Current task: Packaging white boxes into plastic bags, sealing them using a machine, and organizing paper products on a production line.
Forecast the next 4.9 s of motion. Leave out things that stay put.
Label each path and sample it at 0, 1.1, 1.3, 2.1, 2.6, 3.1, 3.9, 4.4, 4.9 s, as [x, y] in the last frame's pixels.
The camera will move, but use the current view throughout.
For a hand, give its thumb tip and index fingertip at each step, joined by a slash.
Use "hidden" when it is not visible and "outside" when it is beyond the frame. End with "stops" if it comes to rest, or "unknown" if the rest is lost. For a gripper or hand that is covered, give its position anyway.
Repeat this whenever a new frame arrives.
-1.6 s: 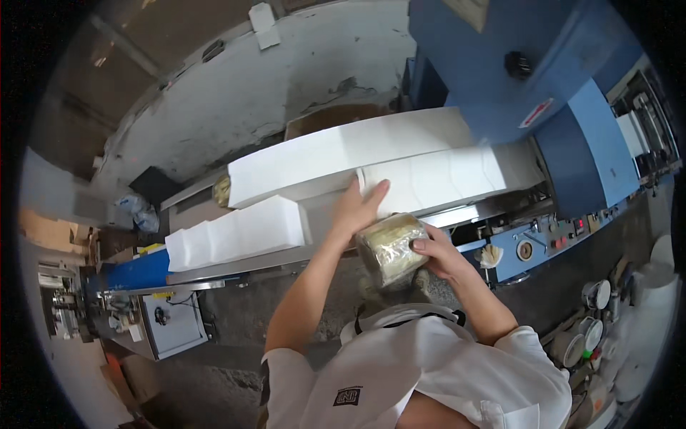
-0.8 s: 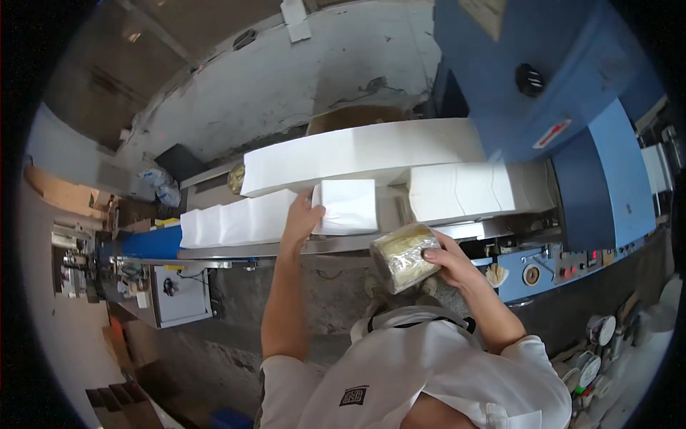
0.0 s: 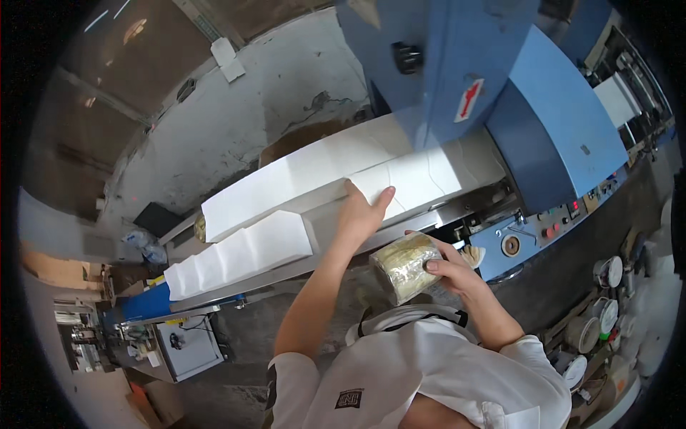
plastic-wrapped brass cylinder weight: [406, 267] [349, 214] [369, 213] [369, 205] stops
white paper napkin stack: [370, 190] [255, 303] [281, 324] [387, 371] [353, 384] [356, 389] [344, 400] [192, 404] [144, 375]
left hand: [390, 188]/[349, 181] [259, 317]/[251, 288] [285, 333]/[282, 303] [368, 370]/[368, 363] [346, 386]/[343, 381] [352, 389]/[348, 384] [338, 390]/[341, 373] [228, 387]/[229, 371] [177, 374]/[176, 369]
right hand: [429, 266]/[410, 236] [351, 230]/[356, 187] [369, 229]/[372, 199] [465, 307]/[488, 298] [470, 291]/[489, 287] [471, 289]/[483, 286] [395, 364]/[380, 364] [235, 384]/[240, 359] [176, 361]/[176, 345]

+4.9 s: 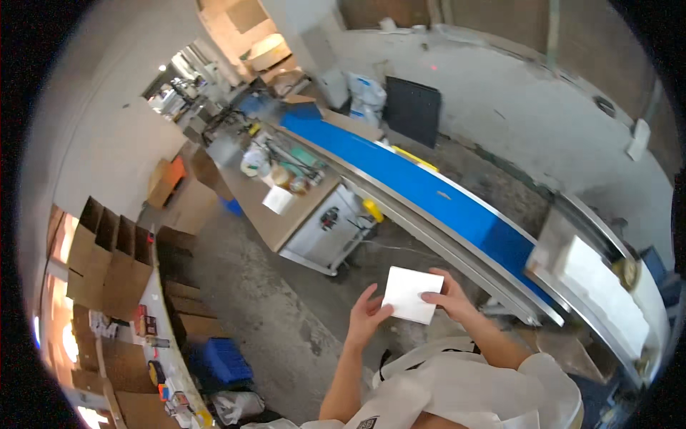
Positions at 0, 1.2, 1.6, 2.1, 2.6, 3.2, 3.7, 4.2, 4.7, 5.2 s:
white paper napkin stack: [413, 295] [296, 100] [282, 100] [282, 100] hidden hidden hidden hidden hidden hidden
white paper napkin stack: [579, 268] [579, 268] [579, 268] [579, 268] [579, 268] [569, 252] [494, 206] [357, 198] [308, 113] [284, 112]
left hand: [395, 306]/[380, 284] [316, 248]/[312, 251] [317, 241]/[313, 243] [356, 227]/[359, 223] [479, 220]/[478, 223] [530, 233]/[526, 243] [476, 216]/[478, 210] [355, 207]/[362, 205] [298, 228]/[285, 229] [309, 236]/[285, 235]
right hand: [429, 296]/[434, 269] [322, 125]/[334, 127] [332, 133]/[338, 137] [394, 184]/[396, 186] [589, 287]/[589, 283] [638, 334]/[631, 343] [604, 261]/[606, 253] [377, 203]/[392, 184] [320, 118]/[327, 117] [291, 113]/[299, 115]

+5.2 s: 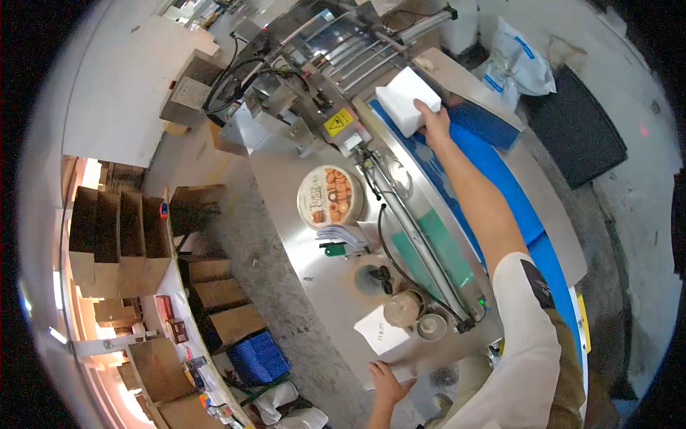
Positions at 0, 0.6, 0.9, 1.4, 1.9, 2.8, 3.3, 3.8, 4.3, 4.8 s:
white paper napkin stack: hidden hidden hidden hidden hidden outside [550, 345] [459, 157] [464, 164] [464, 164]
left hand: [417, 380]/[380, 363] [416, 369]/[384, 355] [455, 401]/[449, 389] outside outside outside [412, 378]/[393, 367] [421, 383]/[387, 364] [421, 374]/[391, 359] outside/[522, 426]
right hand: [420, 101]/[429, 101] [522, 230]/[515, 230] [567, 392]/[565, 383] unknown

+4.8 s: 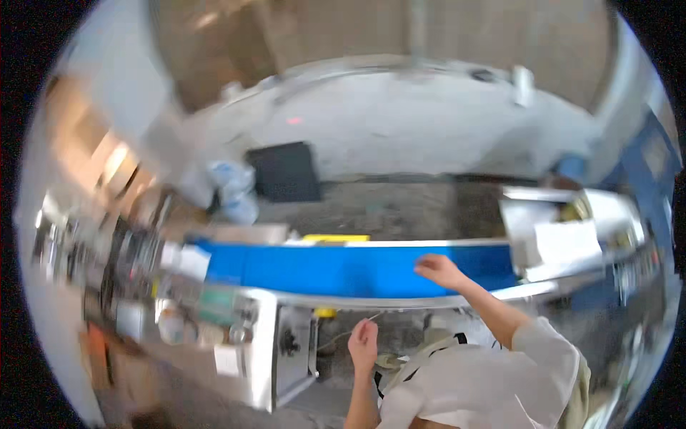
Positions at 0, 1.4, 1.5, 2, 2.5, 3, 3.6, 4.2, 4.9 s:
white paper napkin stack: [552, 243] [438, 289] [402, 310] [247, 264] [218, 270] stops
white paper napkin stack: [572, 241] [572, 241] [572, 241] [572, 241] [572, 241] [572, 241] [572, 241] [518, 254] [399, 324]
white paper napkin stack: [590, 239] [590, 239] [590, 239] [590, 239] [590, 239] [590, 239] [590, 239] [551, 247] [546, 244]
left hand: [374, 329]/[368, 323] [431, 303]/[422, 289] [396, 319]/[389, 305] [302, 360]/[299, 361] [326, 369]/[322, 372] [332, 364]/[333, 363] [443, 305]/[436, 297] [514, 256]/[508, 258] [393, 334]/[385, 317]
right hand: [420, 271]/[419, 266] [466, 248]/[445, 255] [425, 291]/[409, 270] [261, 260]/[264, 251] [228, 268]/[240, 261] [299, 255]/[302, 262] [487, 263]/[482, 256] [563, 242]/[558, 246] [421, 309]/[405, 281]

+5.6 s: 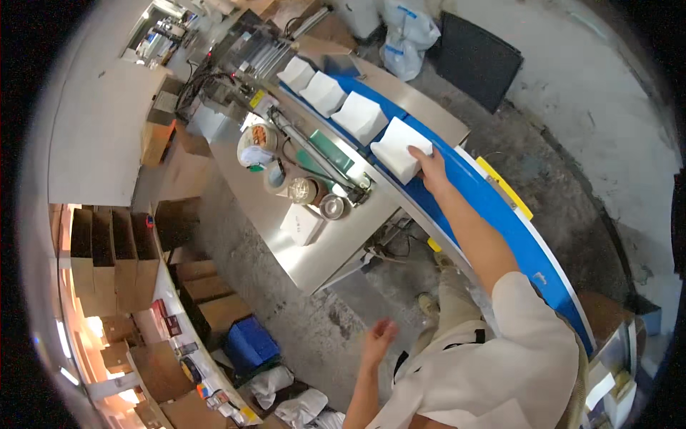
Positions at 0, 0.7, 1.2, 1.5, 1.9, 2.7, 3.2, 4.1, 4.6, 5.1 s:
white paper napkin stack: [599, 389] [599, 389] [599, 389] [596, 377] [587, 359] [479, 284] [434, 184] [464, 238] hidden hidden
left hand: [394, 325]/[392, 321] [417, 336]/[414, 327] [520, 351]/[520, 339] [584, 361]/[578, 347] [575, 356]/[576, 340] [414, 308]/[413, 293] [410, 326]/[406, 319] [455, 357]/[458, 347] [492, 397]/[497, 386] outside
right hand: [413, 150]/[423, 146] [471, 216]/[468, 221] [592, 372]/[598, 361] [602, 388]/[604, 379] [590, 373]/[593, 361] [492, 276]/[498, 244] [445, 186]/[454, 178] [535, 338]/[527, 335] [533, 424]/[531, 418] outside

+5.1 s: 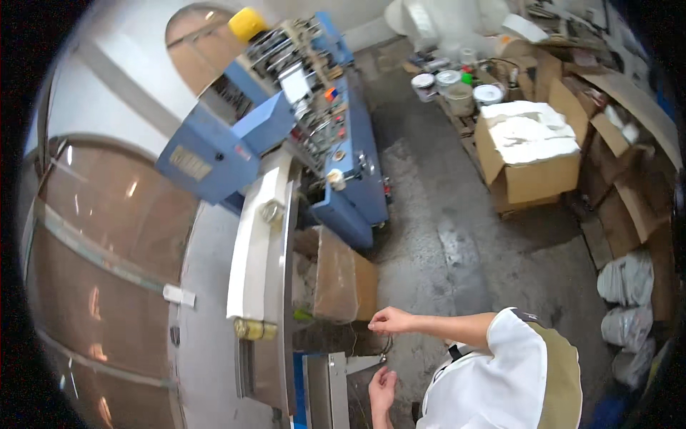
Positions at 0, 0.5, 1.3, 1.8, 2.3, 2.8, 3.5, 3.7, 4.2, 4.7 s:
yellow tape-wrapped cylinder weight: [254, 328] [254, 328] [254, 328] [251, 332] [280, 350] [267, 339] [270, 339] stops
white napkin stack with printed logo: [248, 307] [248, 307] [248, 307] [248, 307] [244, 328] [237, 314] [239, 312] [243, 328] [253, 388] [237, 378]
left hand: [396, 374]/[390, 368] [418, 359]/[412, 354] [334, 352]/[335, 351] [274, 360]/[277, 359] [245, 337]/[254, 339] [236, 313]/[234, 332] [242, 311]/[235, 326] [243, 338]/[241, 344] [256, 406]/[253, 406] [235, 300]/[249, 303]
right hand: [372, 328]/[377, 333] [418, 320]/[420, 322] [334, 289]/[337, 290] [256, 332]/[238, 334] [276, 343]/[261, 347] [258, 318]/[255, 323] [247, 307]/[244, 309] [245, 309]/[244, 312] [249, 307]/[246, 306] [278, 338]/[256, 341]

